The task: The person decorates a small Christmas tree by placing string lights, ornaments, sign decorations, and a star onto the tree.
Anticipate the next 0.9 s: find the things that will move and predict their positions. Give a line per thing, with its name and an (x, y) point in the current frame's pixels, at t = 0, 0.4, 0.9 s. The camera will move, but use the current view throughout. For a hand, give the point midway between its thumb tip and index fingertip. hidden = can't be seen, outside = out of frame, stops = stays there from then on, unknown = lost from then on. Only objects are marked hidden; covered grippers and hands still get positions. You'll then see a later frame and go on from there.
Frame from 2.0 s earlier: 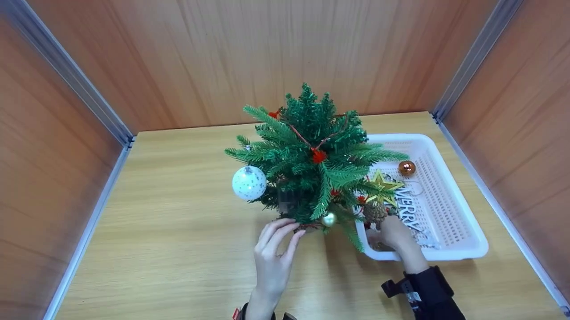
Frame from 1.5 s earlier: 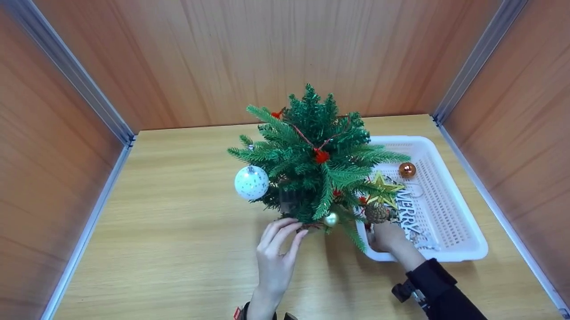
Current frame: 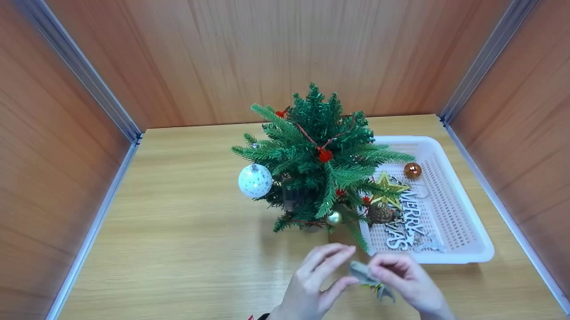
grey-green ribbon bow with gold tie: (371, 280) (362, 287) (352, 255)
left hand: (350, 264) (341, 274) (316, 252)
right hand: (366, 274) (354, 281) (380, 263)

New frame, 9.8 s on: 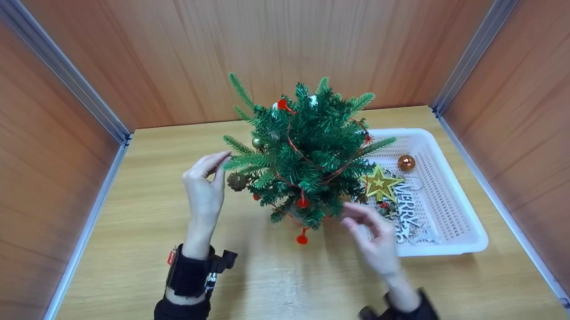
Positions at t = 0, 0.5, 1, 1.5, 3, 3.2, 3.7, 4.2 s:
silver Merry Christmas sign: (403, 212) (403, 212) (403, 212) (398, 213) (423, 161) (423, 165) (433, 219) (418, 249)
left hand: (225, 156) (224, 158) (223, 160) (223, 161) (219, 168) (220, 179) (276, 221) (343, 247)
right hand: (343, 213) (391, 172) (401, 186) (403, 196) (430, 142) (436, 142) (452, 197) (429, 234)

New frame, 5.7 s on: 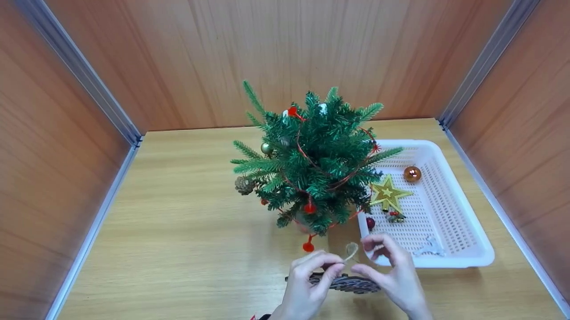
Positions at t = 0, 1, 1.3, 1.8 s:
silver Merry Christmas sign: (343, 284) (341, 265) (337, 242) (333, 217)
left hand: (340, 266) (292, 241) (278, 221) (271, 182)
right hand: (351, 258) (394, 233) (386, 200) (376, 158)

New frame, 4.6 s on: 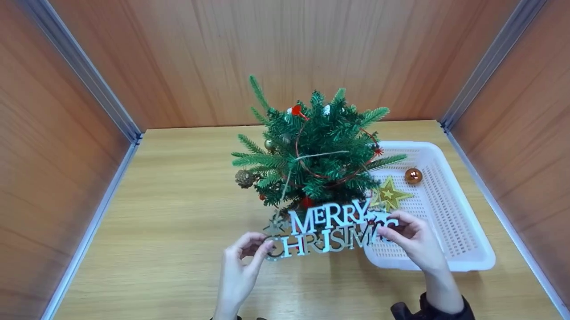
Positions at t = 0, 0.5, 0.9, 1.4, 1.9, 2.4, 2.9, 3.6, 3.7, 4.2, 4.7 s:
small holly ornament with red berries: hidden (397, 218) (397, 218) (397, 218) (401, 202) (405, 185) (403, 215) (357, 258) (355, 256) (343, 237) (339, 236)
left hand: (266, 241) (265, 235) (263, 239) (263, 239) (263, 239) (261, 237) (269, 247) (343, 254) (339, 253) (326, 242) (325, 246)
right hand: (377, 228) (399, 213) (403, 198) (396, 215) unknown

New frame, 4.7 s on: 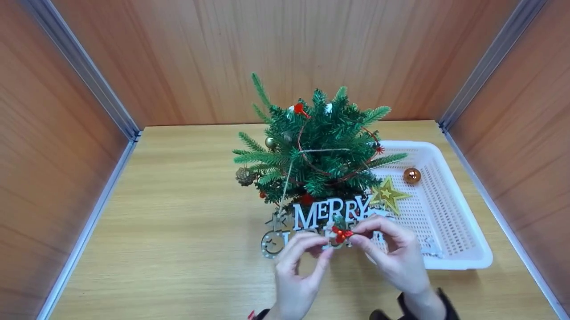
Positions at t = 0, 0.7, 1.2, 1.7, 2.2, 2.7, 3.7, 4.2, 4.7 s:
small holly ornament with red berries: (340, 233) (330, 212) (320, 178) (324, 176) (327, 178) (327, 177) (326, 178) (324, 177) (320, 176)
left hand: (326, 243) (318, 212) (309, 173) (312, 169) (315, 174) (316, 171) (309, 173) (313, 171) (307, 168)
right hand: (348, 236) (337, 205) (325, 173) (328, 172) (337, 181) (331, 185) (329, 186) stops

